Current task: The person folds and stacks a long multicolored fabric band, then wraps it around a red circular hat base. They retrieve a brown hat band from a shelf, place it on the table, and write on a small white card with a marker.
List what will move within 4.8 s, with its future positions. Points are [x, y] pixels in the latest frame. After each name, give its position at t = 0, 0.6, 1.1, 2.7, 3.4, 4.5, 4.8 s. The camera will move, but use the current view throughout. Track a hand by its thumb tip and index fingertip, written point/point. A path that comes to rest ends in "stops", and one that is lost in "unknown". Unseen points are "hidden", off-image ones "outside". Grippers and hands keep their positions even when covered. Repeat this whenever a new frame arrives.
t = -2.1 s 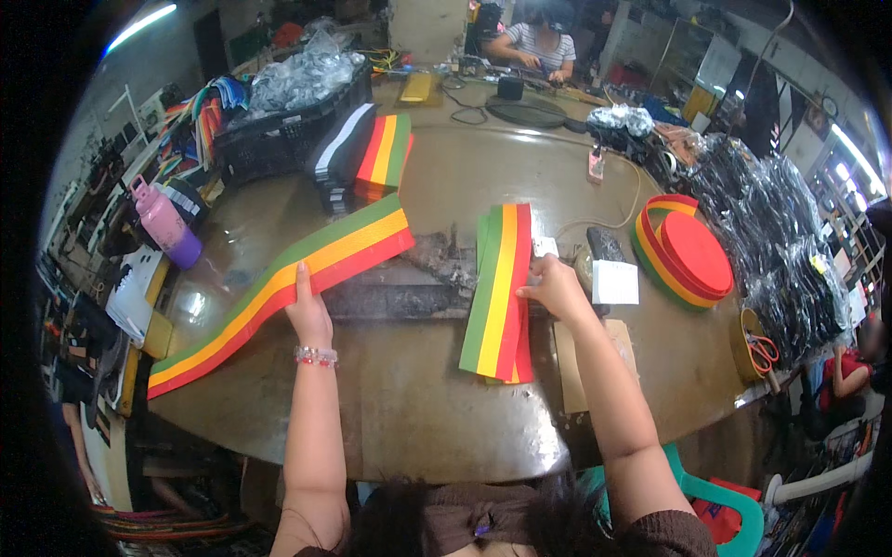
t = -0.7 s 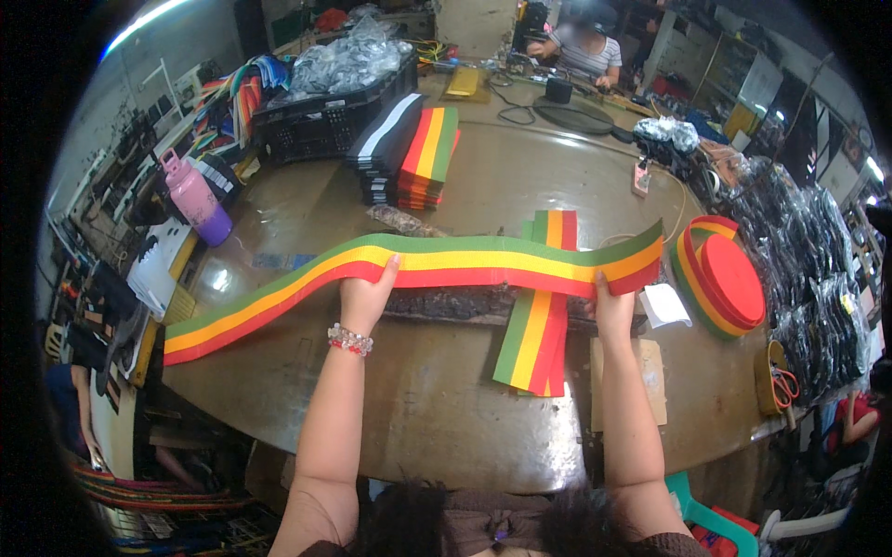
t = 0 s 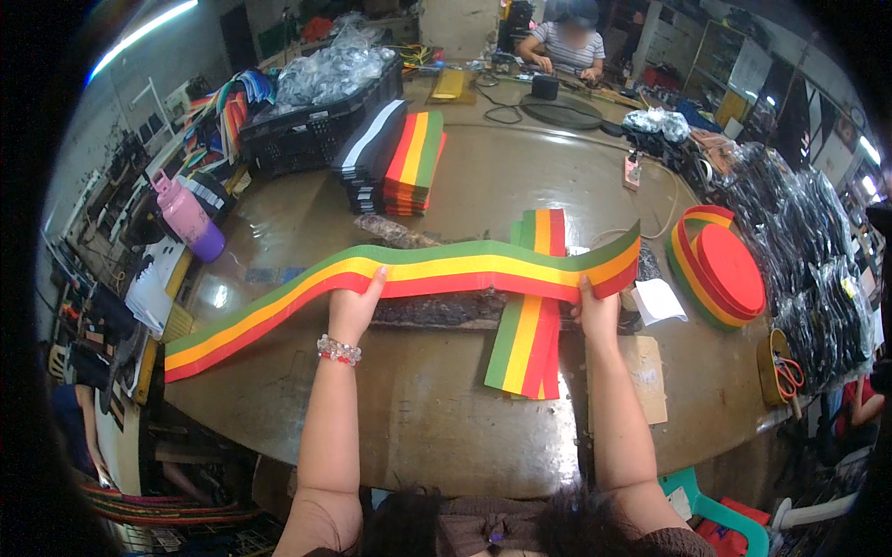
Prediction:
long green-yellow-red striped band: [397, 272] [394, 272] [392, 273] [415, 260] [404, 267] [410, 273] [410, 273]
left hand: [383, 270]/[374, 268] [381, 271]/[375, 270] [383, 273]/[376, 269] [422, 254]/[424, 235] [373, 266]/[368, 264] [373, 274]/[368, 271] [374, 274]/[368, 272]
right hand: [583, 276]/[583, 279] [582, 277]/[580, 282] [584, 279]/[582, 283] [662, 217]/[627, 201] [585, 257]/[585, 258] [574, 270]/[572, 275] [575, 271]/[571, 276]

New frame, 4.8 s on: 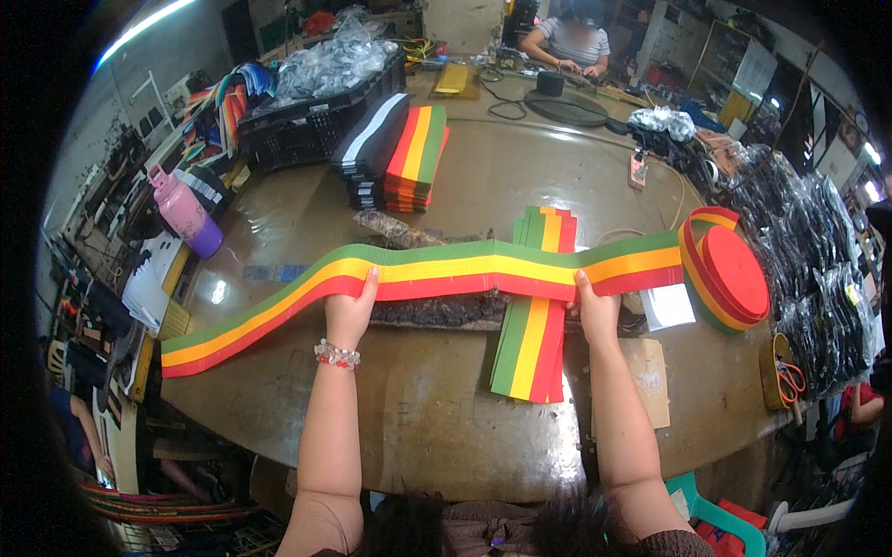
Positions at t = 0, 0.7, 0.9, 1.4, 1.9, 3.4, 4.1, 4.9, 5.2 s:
long green-yellow-red striped band: [411, 272] [316, 278] [317, 276] [308, 274] [419, 258] [413, 270] [416, 270] [320, 303] [312, 307]
cut striped strip: hidden [630, 253] [597, 282] [523, 323] stops
cut striped strip: hidden hidden hidden hidden hidden hidden hidden [601, 267] [628, 269]
left hand: [374, 272]/[368, 269] [350, 267]/[348, 263] [346, 265]/[345, 260] [332, 257]/[335, 247] [374, 256]/[369, 242] unknown
right hand: [580, 272]/[576, 276] [620, 250]/[626, 253] [589, 282]/[592, 261] [526, 342]/[537, 307] [628, 229]/[612, 223] [577, 270]/[577, 275] [577, 271]/[577, 276] [591, 268]/[588, 273] [627, 259]/[631, 247]

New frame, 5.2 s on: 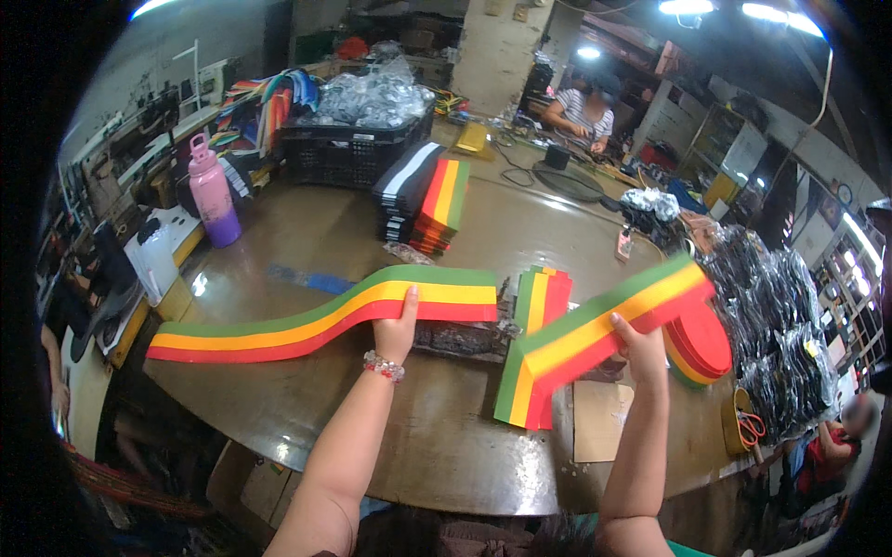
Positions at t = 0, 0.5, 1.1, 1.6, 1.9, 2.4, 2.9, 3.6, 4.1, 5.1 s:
long green-yellow-red striped band: [334, 316] [343, 311] [451, 296] [436, 294] [427, 299] [430, 304] [426, 303] [423, 303] [406, 300] [341, 295]
cut striped strip: [613, 322] [526, 358] [522, 363] [522, 363] [522, 363] [522, 363] [522, 363] [522, 363] [522, 363] hidden
left hand: [414, 291]/[411, 287] [406, 283]/[404, 281] [401, 287]/[393, 272] [402, 286]/[393, 282] [405, 294]/[395, 291] [403, 298]/[393, 294] [403, 298]/[395, 294] [403, 299]/[395, 296] [402, 298]/[394, 295] [383, 289]/[381, 285]
right hand: [615, 312]/[618, 304] [540, 350]/[554, 341] [649, 300]/[632, 280] [591, 303]/[587, 305] [582, 315]/[579, 318] [575, 321]/[575, 325] [575, 321]/[575, 325] [575, 322]/[576, 324] [576, 320]/[570, 330] [539, 346]/[561, 320]

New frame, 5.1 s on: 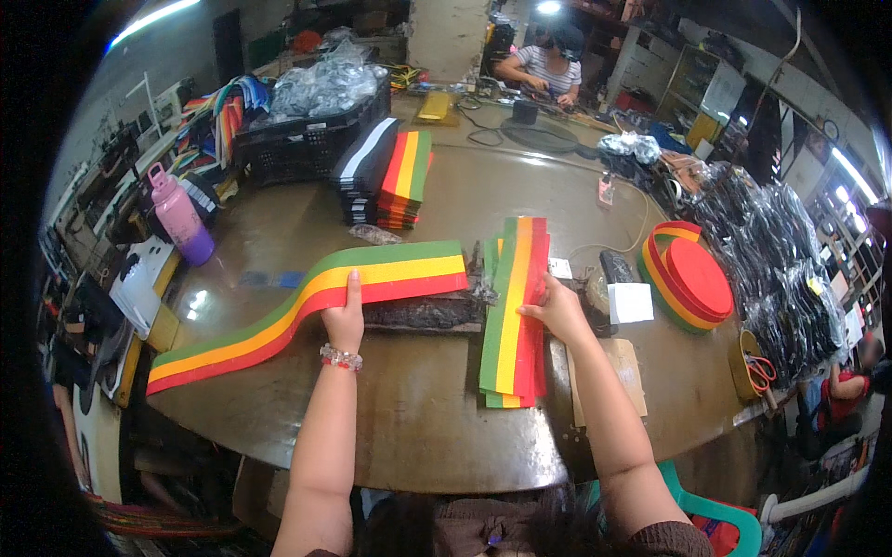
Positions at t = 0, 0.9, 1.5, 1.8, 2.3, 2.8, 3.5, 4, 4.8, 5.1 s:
long green-yellow-red striped band: [312, 290] [379, 254] [381, 275] [380, 279] [384, 280] [385, 280] [371, 283] [294, 288] [435, 279] [425, 263]
cut striped strip: hidden hidden hidden hidden hidden hidden hidden [596, 266] [522, 327] [522, 327]
left hand: [352, 275]/[351, 271] [359, 246]/[352, 244] [365, 272]/[355, 269] [365, 276]/[356, 275] [364, 278]/[356, 276] [363, 279]/[358, 278] [363, 281]/[356, 277] [312, 274]/[310, 261] [385, 283]/[386, 258] [342, 263]/[333, 242]
right hand: [524, 308]/[544, 278] [581, 251]/[579, 259] [559, 278]/[561, 279] [555, 283]/[560, 278] [553, 286]/[558, 280] [554, 286]/[560, 281] [554, 286]/[560, 280] [593, 264]/[595, 251] [597, 237]/[585, 216] [582, 250]/[589, 227]

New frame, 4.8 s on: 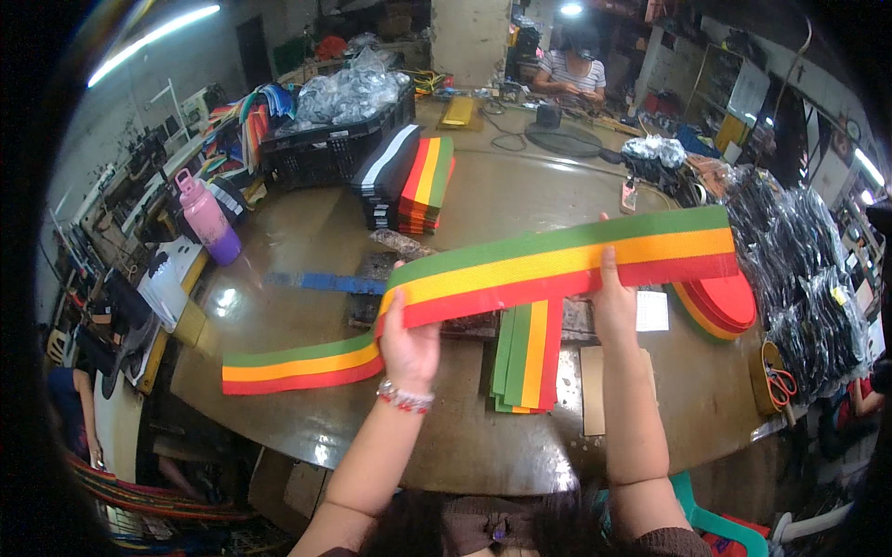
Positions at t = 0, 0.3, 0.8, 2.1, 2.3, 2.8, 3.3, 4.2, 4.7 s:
long green-yellow-red striped band: [446, 284] [439, 268] [442, 278] [445, 283] [445, 283] [360, 286] [350, 261] [486, 268] [493, 278]
cut striped strip: hidden hidden hidden hidden hidden [589, 287] [526, 332] stops
left hand: [398, 287]/[401, 263] [360, 267]/[352, 246] [378, 276]/[371, 274] [377, 284]/[372, 281] [377, 283]/[372, 281] [365, 283]/[363, 279] [323, 265]/[327, 247] [357, 252]/[359, 247] [372, 273]/[370, 272]
right hand: [607, 244]/[598, 222] [596, 256]/[604, 233] [572, 281]/[579, 261] [566, 291]/[571, 277] [567, 291]/[571, 276] [580, 282]/[580, 279] [541, 334]/[560, 335] [586, 262]/[594, 239] [573, 284]/[579, 265]

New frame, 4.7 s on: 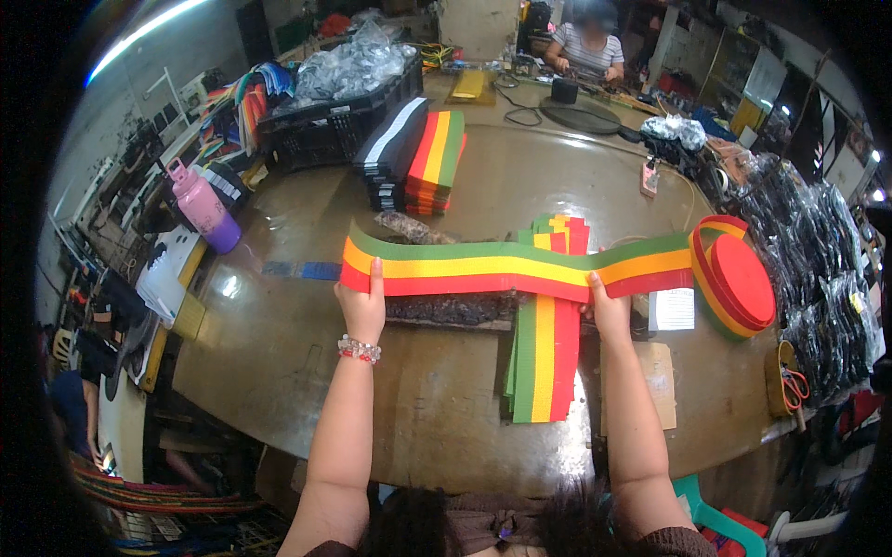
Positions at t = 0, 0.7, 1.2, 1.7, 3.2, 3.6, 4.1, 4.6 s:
long green-yellow-red striped band: [509, 266] [509, 266] [510, 268] [501, 267] [561, 306] [538, 346] hidden hidden
stack of cut striped strips: [545, 324] [545, 324] [545, 324] [545, 324] [545, 324] [537, 341] [506, 419] [494, 397]
left hand: [376, 261]/[374, 258] [375, 264]/[379, 271] [376, 264]/[380, 272] [376, 265]/[379, 271] [492, 349]/[496, 335] [523, 361]/[528, 353] [464, 424]/[462, 401] [436, 389]/[447, 361]
right hand: [593, 274]/[600, 252] [592, 276]/[598, 254] [592, 276]/[597, 256] [593, 277]/[600, 255] [569, 324]/[593, 302] [527, 385]/[558, 342] [530, 417]/[531, 385] [549, 409]/[551, 395]

